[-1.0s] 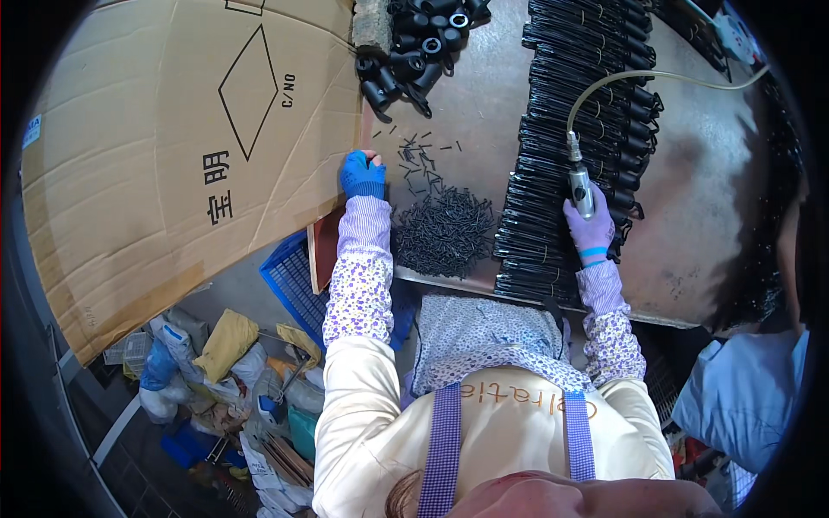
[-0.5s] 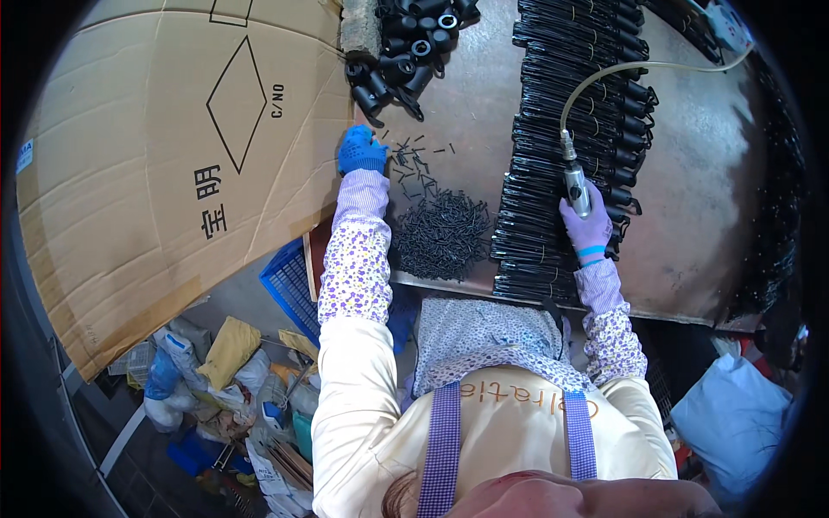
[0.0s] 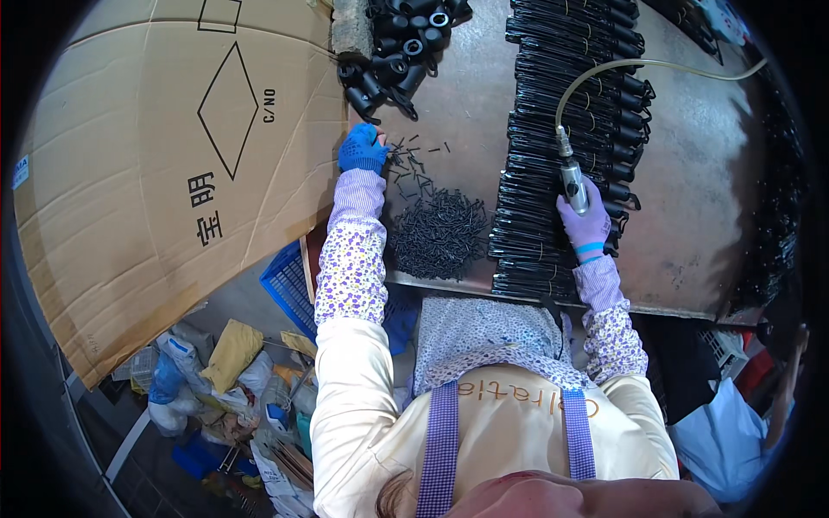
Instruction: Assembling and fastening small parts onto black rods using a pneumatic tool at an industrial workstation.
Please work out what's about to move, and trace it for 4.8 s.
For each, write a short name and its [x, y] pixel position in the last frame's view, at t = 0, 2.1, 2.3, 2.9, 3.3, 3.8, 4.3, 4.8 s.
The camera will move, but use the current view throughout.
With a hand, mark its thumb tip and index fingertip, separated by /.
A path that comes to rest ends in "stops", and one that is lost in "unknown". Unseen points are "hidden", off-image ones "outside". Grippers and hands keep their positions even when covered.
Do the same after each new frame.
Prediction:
left hand: [383, 138]/[380, 134] [393, 180]/[368, 175] [381, 187]/[368, 180] [380, 190]/[371, 183] [382, 190]/[375, 181] [390, 206]/[391, 192] [384, 199]/[386, 192] [385, 197]/[391, 186]

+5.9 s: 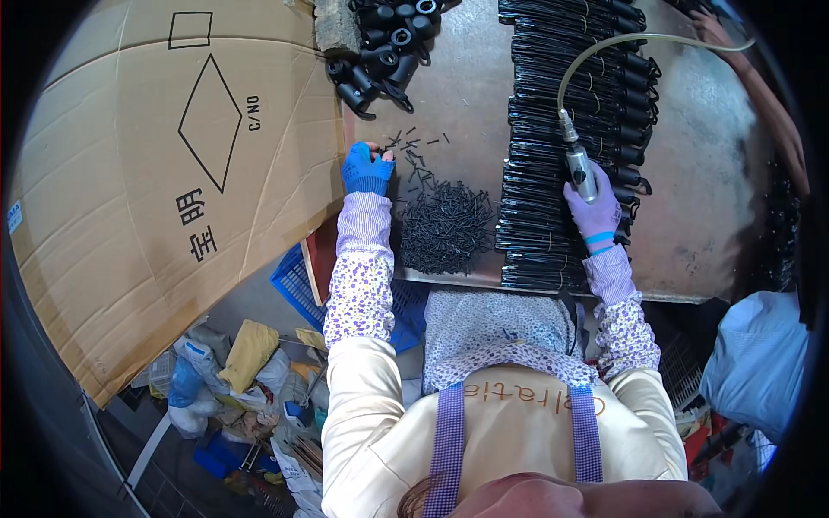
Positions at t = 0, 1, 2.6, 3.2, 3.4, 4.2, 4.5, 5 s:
handful of small black screws: hidden hidden [394, 125] [382, 165] [382, 165] [382, 165] [382, 165] [374, 162]
left hand: [383, 158]/[376, 152] [386, 147]/[377, 141] [393, 133]/[391, 123] [371, 150]/[369, 143] [365, 165]/[360, 159] [356, 182]/[350, 181] [365, 170]/[359, 170] [379, 164]/[364, 160]

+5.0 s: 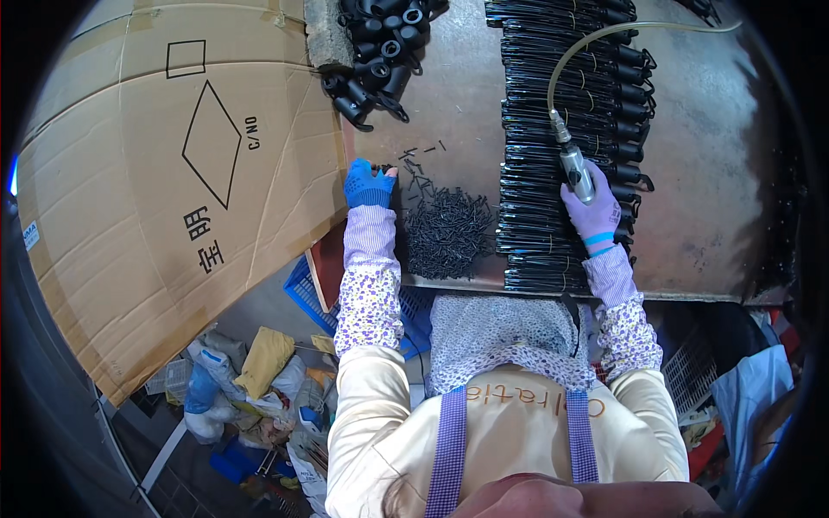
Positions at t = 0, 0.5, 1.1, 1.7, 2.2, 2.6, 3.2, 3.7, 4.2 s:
silver pneumatic screwdriver: [575, 170] [573, 172] [579, 132] [596, 118] [589, 121] [567, 125] [539, 145] [579, 193] [653, 146]
left hand: [388, 171]/[373, 168] [396, 172]/[387, 167] [428, 135]/[422, 125] [454, 127]/[447, 112] [449, 122]/[445, 112] [424, 129]/[419, 122] [402, 152]/[392, 149] [403, 170]/[406, 164] [480, 80]/[488, 74]
right hand: [568, 189]/[586, 163] [567, 190]/[584, 166] [574, 153]/[587, 136] [589, 139]/[602, 123] [584, 141]/[598, 125] [563, 146]/[575, 128] [535, 167]/[546, 149] [549, 210]/[552, 188] [603, 113]/[613, 81]

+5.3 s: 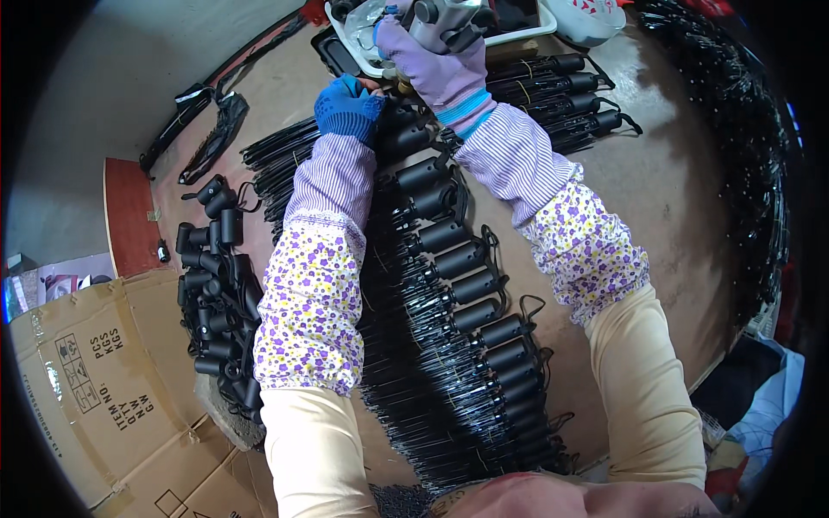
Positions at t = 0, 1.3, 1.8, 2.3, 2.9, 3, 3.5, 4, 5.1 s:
silver pneumatic screwdriver: [438, 26] [434, 11] [440, 11] [456, 9] [462, 14] [472, 13] [490, 18] [477, 21] [476, 20]
black umbrella frame with handle: [317, 128] [331, 107] [338, 99] [343, 94] [350, 85] [351, 87] [340, 97] stops
left hand: [377, 96]/[373, 93] [391, 74]/[385, 77] [407, 63]/[397, 73] [417, 52]/[406, 60] [425, 47]/[413, 58] [428, 52]/[417, 61] [410, 85]/[408, 73] [418, 91]/[420, 67] [417, 86]/[414, 83]
right hand: [382, 29]/[384, 11] [390, 7]/outside [395, 8]/outside [397, 2]/outside [412, 6]/outside outside [424, 1]/outside [417, 8]/outside [421, 6]/outside

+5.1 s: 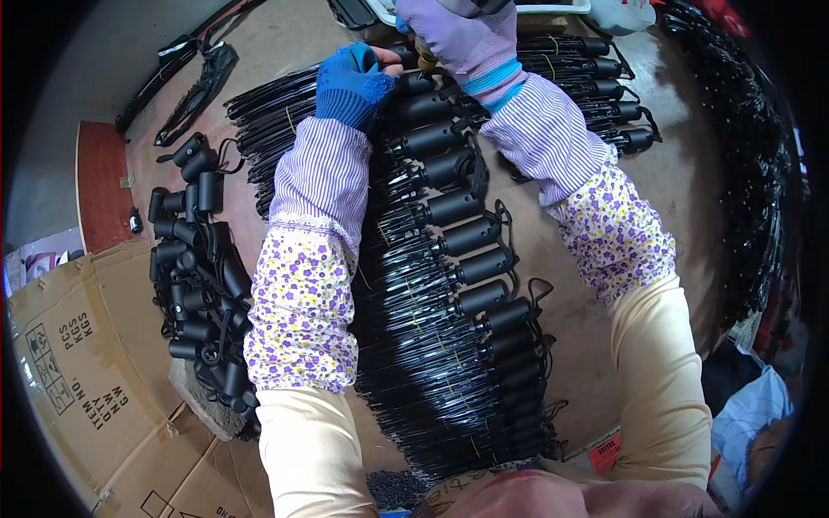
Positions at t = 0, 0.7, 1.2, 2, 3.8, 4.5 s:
silver pneumatic screwdriver: [466, 8] [483, 21] [524, 32] [476, 33] [445, 48] [447, 49]
black umbrella frame with handle: [316, 82] [339, 78] [347, 85] [336, 74] stops
left hand: [398, 70]/[396, 67] [416, 73]/[410, 60] [418, 81]/[408, 68] [393, 100]/[385, 85] [403, 105]/[401, 101] [407, 98]/[405, 95]
right hand: outside [422, 15]/[417, 2] [461, 26]/[454, 20] [435, 24]/[430, 17] [395, 53]/[397, 36] [402, 55]/[404, 32]

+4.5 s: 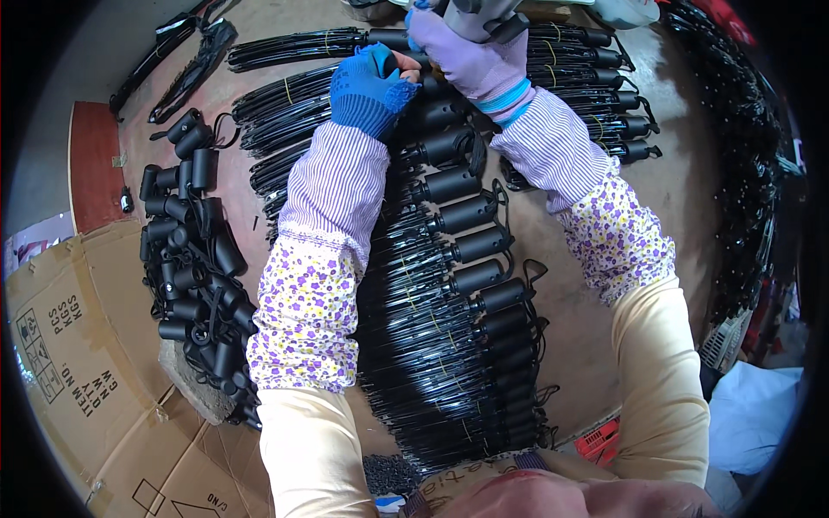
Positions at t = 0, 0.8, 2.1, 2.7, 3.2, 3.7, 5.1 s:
silver pneumatic screwdriver: [474, 18] [561, 51] [532, 72] [570, 50] [568, 44] [548, 47] [578, 100]
black umbrella frame with handle: [326, 43] [328, 67] [327, 56] stops
left hand: [415, 77]/[413, 73] [302, 74]/[300, 65] [437, 127]/[438, 116] [437, 123]/[435, 112] [448, 113]/[443, 102] [435, 116]/[427, 110] [451, 159]/[451, 145]
right hand: [416, 21]/outside [509, 19]/[498, 5] [452, 69]/[453, 49] [465, 46]/[464, 13] [474, 36]/[467, 32] [461, 57]/[452, 34] [470, 89]/[457, 50]

